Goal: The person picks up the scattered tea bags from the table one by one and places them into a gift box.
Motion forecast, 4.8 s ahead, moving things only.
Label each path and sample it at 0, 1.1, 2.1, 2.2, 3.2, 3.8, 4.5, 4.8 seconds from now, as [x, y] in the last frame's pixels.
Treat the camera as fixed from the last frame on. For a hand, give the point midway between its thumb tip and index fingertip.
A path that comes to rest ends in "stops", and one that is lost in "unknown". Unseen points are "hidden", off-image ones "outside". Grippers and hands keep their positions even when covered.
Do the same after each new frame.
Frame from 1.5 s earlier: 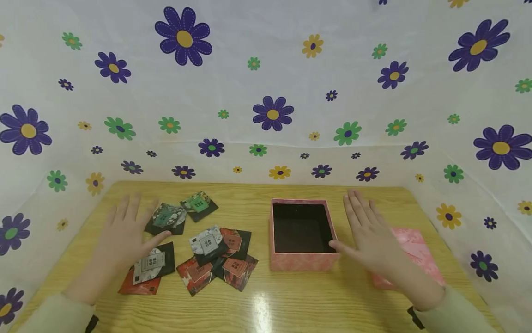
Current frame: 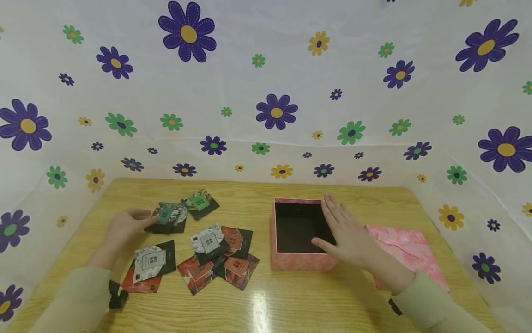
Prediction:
dark green tea bag: [164, 217] [163, 218] [192, 202] [200, 200] [277, 204] [290, 223] [290, 240] [290, 240]
left hand: [159, 213] [154, 213] [185, 194] [192, 192] [267, 194] [286, 212] [280, 210] [264, 206]

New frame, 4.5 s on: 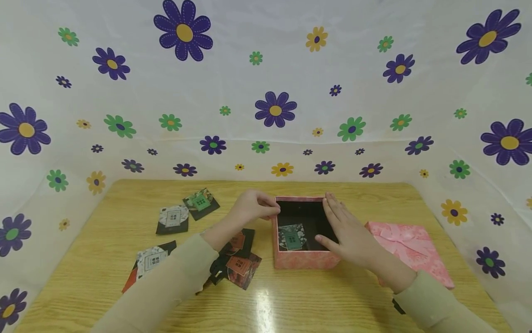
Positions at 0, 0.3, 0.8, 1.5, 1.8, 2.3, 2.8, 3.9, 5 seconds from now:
light green tea bag: [200, 203] [200, 203] [200, 203] [200, 203] [200, 203] [200, 203] [203, 202] [211, 190] [297, 217]
left hand: [281, 208] [265, 204] [229, 189] [197, 184] [192, 187] [195, 194] [197, 198] [203, 179] [292, 200]

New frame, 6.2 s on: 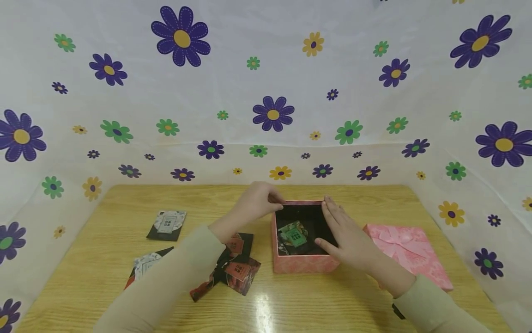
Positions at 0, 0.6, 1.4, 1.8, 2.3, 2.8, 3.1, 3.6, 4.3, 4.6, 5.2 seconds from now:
grey and black tea bag: [167, 225] [167, 225] [167, 225] [167, 225] [167, 225] [170, 224] [174, 224] [173, 221] [198, 202] [216, 196] [264, 192]
left hand: [284, 205] [243, 204] [175, 200] [163, 203] [166, 210] [171, 213] [170, 214] [163, 210] [190, 191] [209, 185] [254, 180]

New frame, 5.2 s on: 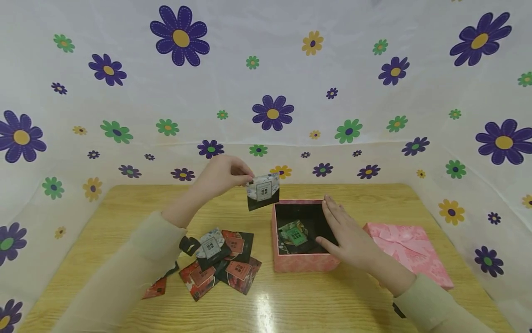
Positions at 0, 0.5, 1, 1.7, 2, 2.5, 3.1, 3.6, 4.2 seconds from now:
grey and black tea bag: [263, 191] [296, 203] [297, 223] [295, 234] stops
left hand: [254, 179] [287, 192] [293, 211] [274, 203] [252, 209] [209, 220] [165, 238] [150, 248] [152, 256]

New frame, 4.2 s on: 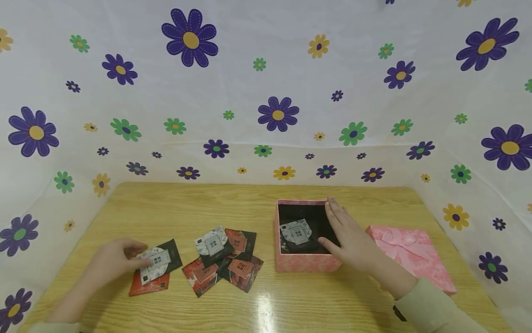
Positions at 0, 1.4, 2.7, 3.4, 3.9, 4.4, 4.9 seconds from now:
grey and black tea bag: [159, 262] [169, 240] [266, 203] [301, 228] [299, 231] stops
left hand: [156, 252] [167, 224] [263, 186] [302, 209] [303, 215] [292, 205] [255, 209]

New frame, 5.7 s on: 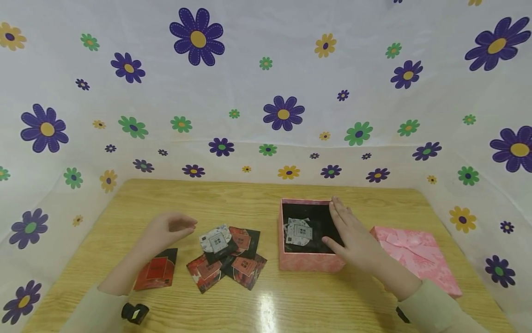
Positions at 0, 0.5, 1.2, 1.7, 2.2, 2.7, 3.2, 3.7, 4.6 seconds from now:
red and black tea bag: [156, 270] [156, 270] [156, 270] [156, 270] [156, 270] [156, 270] [159, 265] [169, 249] [215, 207]
left hand: [200, 226] [176, 242] [156, 246] [161, 254] [161, 257] [159, 257] [156, 248] [164, 232] [207, 191]

